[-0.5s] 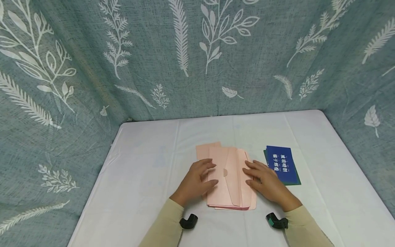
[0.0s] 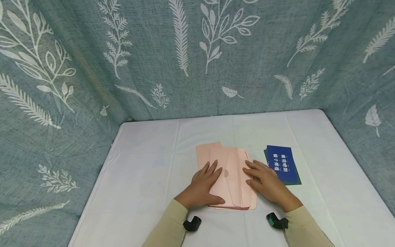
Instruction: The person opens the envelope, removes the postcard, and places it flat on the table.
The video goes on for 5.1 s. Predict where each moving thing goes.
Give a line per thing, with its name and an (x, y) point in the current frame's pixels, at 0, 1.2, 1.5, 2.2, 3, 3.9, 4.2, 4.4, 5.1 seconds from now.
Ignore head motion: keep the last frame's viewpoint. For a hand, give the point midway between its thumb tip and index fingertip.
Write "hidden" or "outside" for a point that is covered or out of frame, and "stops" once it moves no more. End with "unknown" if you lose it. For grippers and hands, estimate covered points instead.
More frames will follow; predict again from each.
right hand: (236, 173) (220, 180) (220, 180) (221, 179) (222, 178) (226, 171) (228, 170) (230, 169) (235, 168)

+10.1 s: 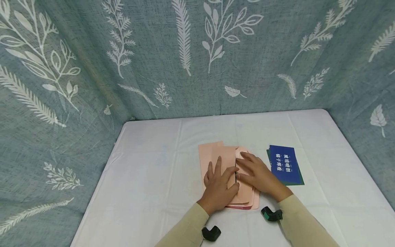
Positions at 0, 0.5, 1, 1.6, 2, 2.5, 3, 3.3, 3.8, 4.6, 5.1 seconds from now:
right hand: (228, 165) (227, 166) (227, 166) (227, 168) (228, 169) (229, 172) (231, 173) (231, 174) (234, 173) (238, 171) (240, 171)

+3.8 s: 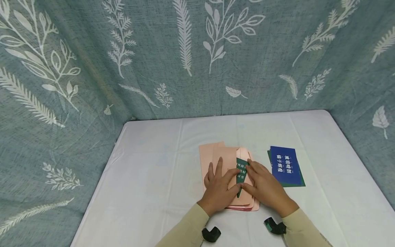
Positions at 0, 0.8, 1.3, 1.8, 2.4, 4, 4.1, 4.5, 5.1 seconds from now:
green postcard with white text: (240, 175) (242, 172) (244, 172) (246, 170) (249, 168) (249, 168) stops
right hand: (234, 174) (239, 172) (240, 172) (243, 170) (247, 168) (251, 163) (250, 164) (250, 164) (253, 163)

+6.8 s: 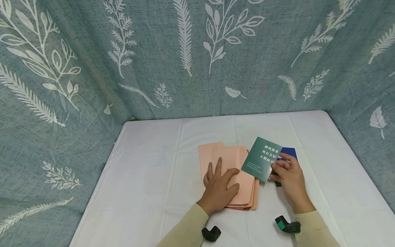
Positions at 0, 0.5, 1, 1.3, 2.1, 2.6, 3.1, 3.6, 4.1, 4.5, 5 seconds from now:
green postcard with white text: (262, 159) (266, 158) (272, 157) (276, 157) (282, 159) (286, 163) (286, 164) (282, 166) stops
right hand: (266, 157) (271, 156) (275, 154) (280, 154) (286, 153) (289, 155) (293, 156) (293, 154) (263, 157) (239, 168) (237, 175)

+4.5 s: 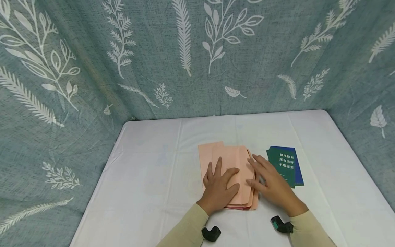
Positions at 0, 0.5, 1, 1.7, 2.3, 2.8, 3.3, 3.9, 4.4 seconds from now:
left hand: (229, 175) (229, 175) (222, 168) (191, 156) (185, 157) (193, 159) (199, 159) (201, 162) (194, 161)
right hand: (239, 168) (237, 175) (237, 176) unknown

